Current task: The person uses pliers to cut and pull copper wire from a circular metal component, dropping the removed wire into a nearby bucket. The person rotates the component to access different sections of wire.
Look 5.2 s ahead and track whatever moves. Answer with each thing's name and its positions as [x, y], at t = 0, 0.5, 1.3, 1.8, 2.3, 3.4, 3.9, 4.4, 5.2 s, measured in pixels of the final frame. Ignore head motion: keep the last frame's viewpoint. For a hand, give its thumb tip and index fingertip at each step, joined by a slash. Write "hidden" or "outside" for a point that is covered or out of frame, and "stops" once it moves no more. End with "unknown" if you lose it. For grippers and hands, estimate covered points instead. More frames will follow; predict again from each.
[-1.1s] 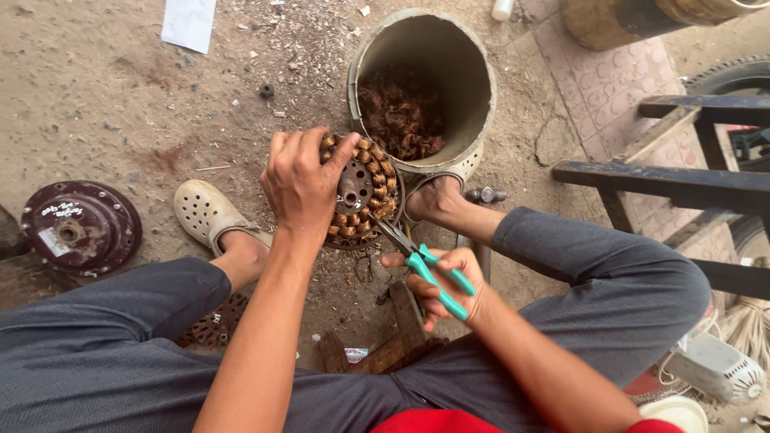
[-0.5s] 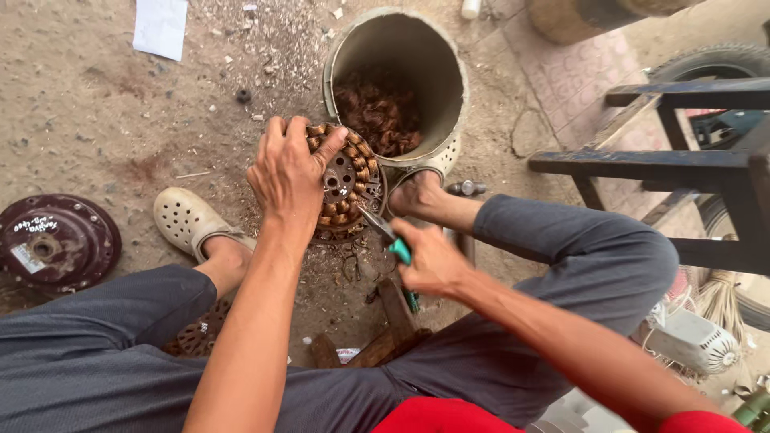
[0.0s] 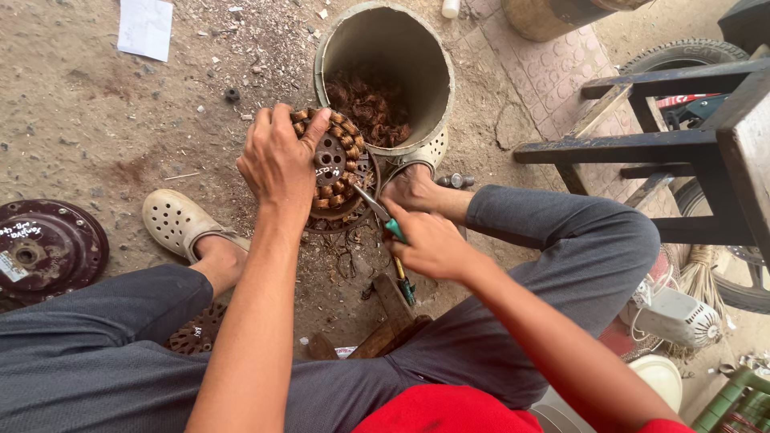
teal-handled pliers: [391, 224] [406, 217] [392, 209] [401, 173] [410, 197] [403, 176] [401, 189] [404, 175] [398, 202]
left hand: [330, 115]/[291, 125] [331, 115]/[292, 122] [330, 114]/[295, 128] [319, 105]/[291, 132] [321, 110]/[288, 122] [287, 118]/[285, 131] [297, 119]/[286, 133] [291, 120]/[288, 131] [289, 119]/[287, 123]
right hand: [393, 247]/[389, 197] [414, 222]/[365, 225] [397, 215]/[387, 194] [402, 170]/[398, 156] [396, 207]/[382, 215] [417, 197]/[407, 140] [391, 206]/[398, 213] [425, 201]/[411, 147] [421, 242]/[393, 196]

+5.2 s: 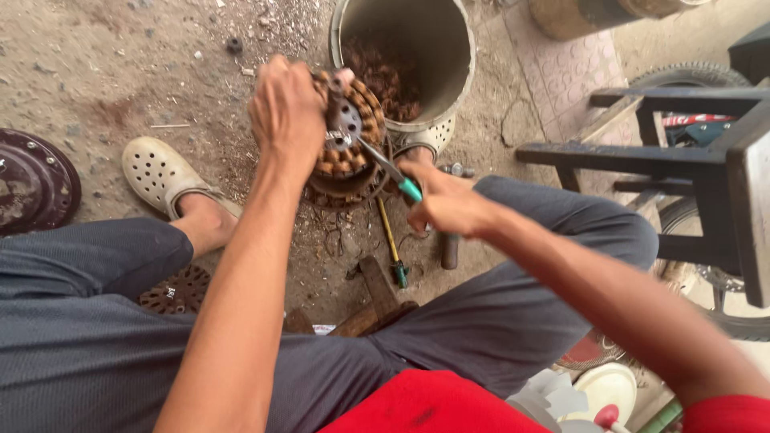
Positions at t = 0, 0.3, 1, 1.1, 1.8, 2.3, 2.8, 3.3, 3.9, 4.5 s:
round motor stator with copper coils: [337, 124] [341, 125] [354, 132] [353, 130] [349, 131] [350, 130] [349, 120] [349, 125] [357, 131] [359, 139]
teal-handled pliers: [405, 184] [400, 201] [402, 213] [400, 210] [404, 200] [412, 190] [413, 197] [399, 202] [391, 219] [476, 157]
left hand: [299, 80]/[296, 84] [360, 84]/[312, 95] [382, 91]/[334, 89] [384, 92]/[336, 87] [353, 137]/[346, 98] [380, 105]/[352, 69] [368, 85]/[336, 57] [366, 91]/[340, 65] [367, 97]/[350, 77] [358, 110]/[335, 80]
right hand: [425, 229]/[401, 177] [402, 245]/[386, 209] [404, 236]/[406, 192] [404, 226]/[404, 193] [415, 222]/[413, 168] [421, 212]/[424, 170] [404, 217]/[408, 218] [404, 219]/[387, 230] [382, 220]/[363, 228] [460, 167]/[453, 160]

